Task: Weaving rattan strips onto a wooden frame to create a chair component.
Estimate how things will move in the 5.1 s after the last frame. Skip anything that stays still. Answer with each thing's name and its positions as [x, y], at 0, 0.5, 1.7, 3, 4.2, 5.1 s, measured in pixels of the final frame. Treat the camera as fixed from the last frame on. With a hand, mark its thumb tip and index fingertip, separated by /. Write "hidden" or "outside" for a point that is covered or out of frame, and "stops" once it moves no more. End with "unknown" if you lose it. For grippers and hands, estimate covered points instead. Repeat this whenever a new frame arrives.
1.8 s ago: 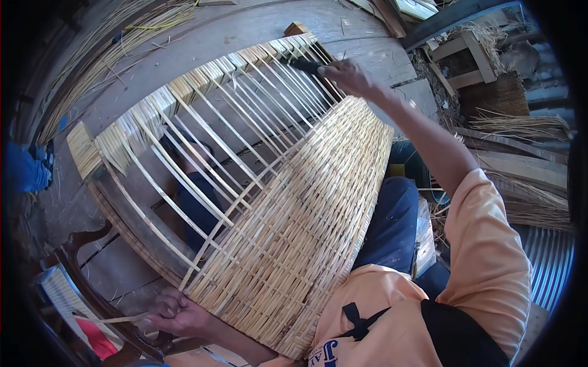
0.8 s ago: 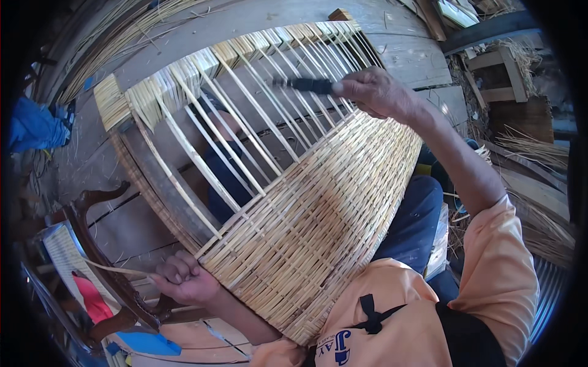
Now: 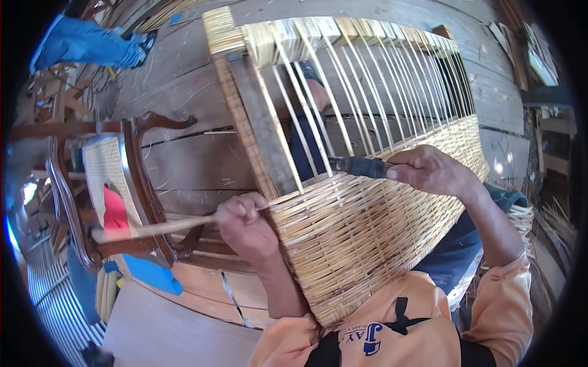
knife with dark wrapped handle: [366, 167] [385, 98] [488, 166] [478, 244] hidden hidden
flat rattan strip: [161, 228] [193, 218] [220, 212] [190, 228] [183, 215] [240, 186]
left hand: [216, 213]/[244, 215] [246, 194]/[258, 178] [250, 193]/[261, 182] [417, 165]/[408, 133] [241, 201]/[239, 181] [270, 174]/[277, 172]
right hand: [388, 175]/[390, 176] [417, 112]/[414, 133] [495, 191]/[482, 189] [473, 255]/[467, 259] [484, 246]/[478, 250] [485, 246]/[479, 253]

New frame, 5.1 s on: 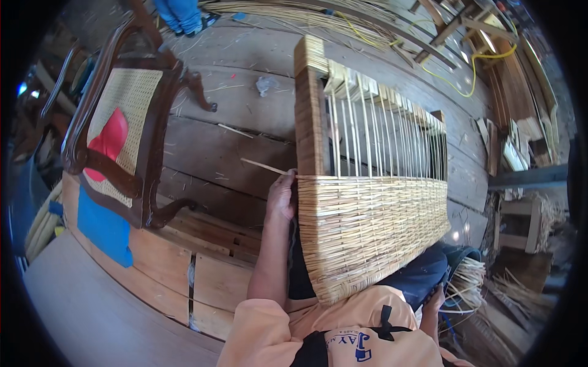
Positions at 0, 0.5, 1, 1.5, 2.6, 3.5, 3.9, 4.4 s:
knife with dark wrapped handle: hidden [436, 302] [415, 322] stops
black-handled shears: hidden hidden [379, 326] hidden [422, 258] [353, 237] [353, 238] [375, 241]
flat rattan strip: [268, 167] [252, 174] [250, 174] [247, 175] [246, 149] [228, 174] [221, 171] [205, 149]
left hand: [291, 170]/[296, 171] [263, 172]/[269, 162] [307, 178]/[296, 160] [285, 178]/[285, 177] [299, 172]/[299, 170] [294, 178]/[298, 179] [291, 175]/[293, 180] [276, 158]/[277, 162]
right hand: [442, 282]/[436, 288] [429, 307]/[423, 310] [405, 329]/[402, 330] [380, 325]/[381, 322] [428, 253]/[409, 267] [339, 203]/[328, 237] [333, 196]/[330, 231] [357, 229]/[348, 249]

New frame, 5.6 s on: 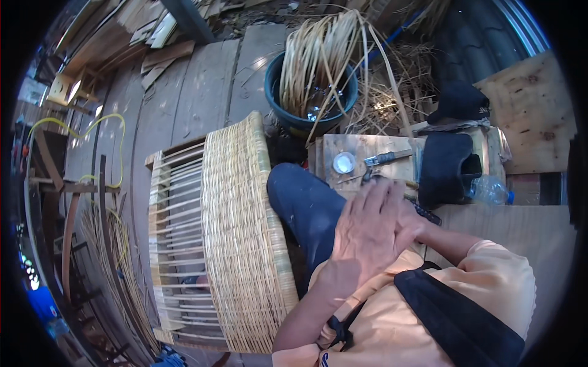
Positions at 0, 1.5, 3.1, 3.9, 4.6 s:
pale rattan strip: hidden [338, 79] [172, 254] [183, 201] [339, 6]
left hand: [403, 217]/[387, 185] [316, 248]/[313, 239] [263, 316]/[268, 319] [257, 291]/[267, 291] [259, 209]/[237, 195]
right hand: [371, 218]/[376, 194] [347, 116]/[345, 115] [232, 295]/[235, 297] [227, 269]/[227, 272] outside

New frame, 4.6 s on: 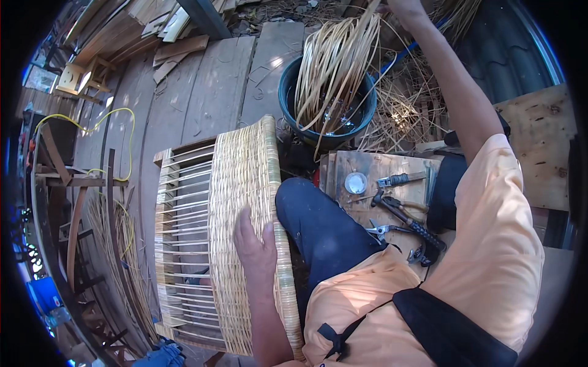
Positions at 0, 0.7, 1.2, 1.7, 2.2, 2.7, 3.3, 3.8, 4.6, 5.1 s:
long thin rattan strip: hidden hidden hidden [325, 81] [295, 118] [250, 259] [252, 264] [307, 179] [259, 286] [248, 324]
left hand: [268, 226]/[247, 209] [274, 275]/[265, 264] [277, 274]/[269, 265] [279, 274]/[274, 266] [267, 255]/[266, 244] [246, 337]/[251, 335] outside outside [265, 348]/[270, 350] outside
right hand: outside [323, 42]/[326, 40] [316, 87]/[325, 97] [320, 103]/[316, 105] [291, 148]/[290, 148] [239, 206]/[233, 205] [254, 187]/[254, 188] [318, 162]/[314, 167] [255, 207]/[255, 207] [231, 230]/[232, 232]

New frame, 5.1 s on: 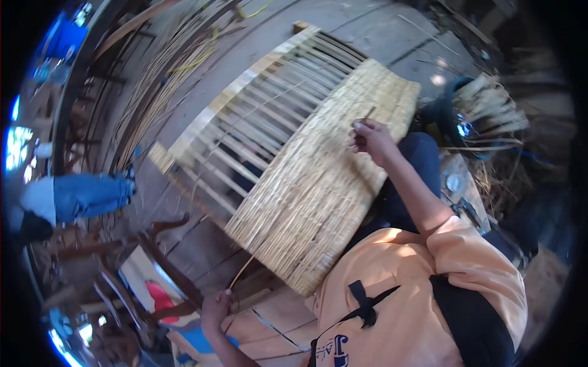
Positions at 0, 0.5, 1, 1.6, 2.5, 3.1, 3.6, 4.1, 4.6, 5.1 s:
knife with dark wrapped handle: [471, 213] hidden hidden hidden hidden [464, 207] [457, 190] [342, 247] stops
long thin rattan strip: [280, 216] [256, 128] [256, 140] [228, 234] [223, 295] [341, 264] [346, 240] [334, 246] [337, 250] [330, 255]
left hand: [228, 291]/[230, 296] [214, 243]/[204, 236] [221, 191]/[219, 189] [198, 295]/[194, 290] [231, 273]/[234, 268] [334, 271]/[340, 268] [345, 245]/[347, 245] [330, 252]/[333, 256] [333, 263]/[332, 262] [331, 267]/[328, 268]
right hand: [358, 123]/[354, 126] [323, 146]/[321, 151] [261, 193]/[259, 195] [265, 170]/[265, 170] [389, 135]/[372, 128] [464, 217]/[472, 205] [449, 198]/[448, 188] [340, 261]/[339, 252] [346, 259]/[344, 250] [346, 254]/[350, 248]

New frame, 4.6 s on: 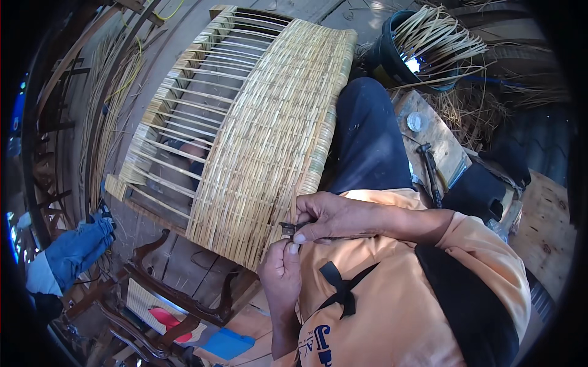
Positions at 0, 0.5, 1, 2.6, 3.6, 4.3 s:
knife with dark wrapped handle: [296, 227] [299, 224] [395, 138] hidden hidden hidden
long thin rattan strip: [293, 229] [289, 237] [285, 249] [283, 321] [262, 246] [263, 239]
small glue applicator stick: hidden hidden hidden hidden [405, 143] [420, 130]
left hand: [292, 246]/[292, 244] [292, 249]/[291, 250] [283, 262]/[283, 264] [173, 301]/[171, 297] [290, 192]/[288, 189] [301, 171]/[305, 165]
right hand: [299, 240]/[296, 229] [298, 234]/[302, 225] [390, 135]/[385, 130] [443, 148]/[444, 145] [412, 146]/[414, 141] [431, 143]/[428, 136]

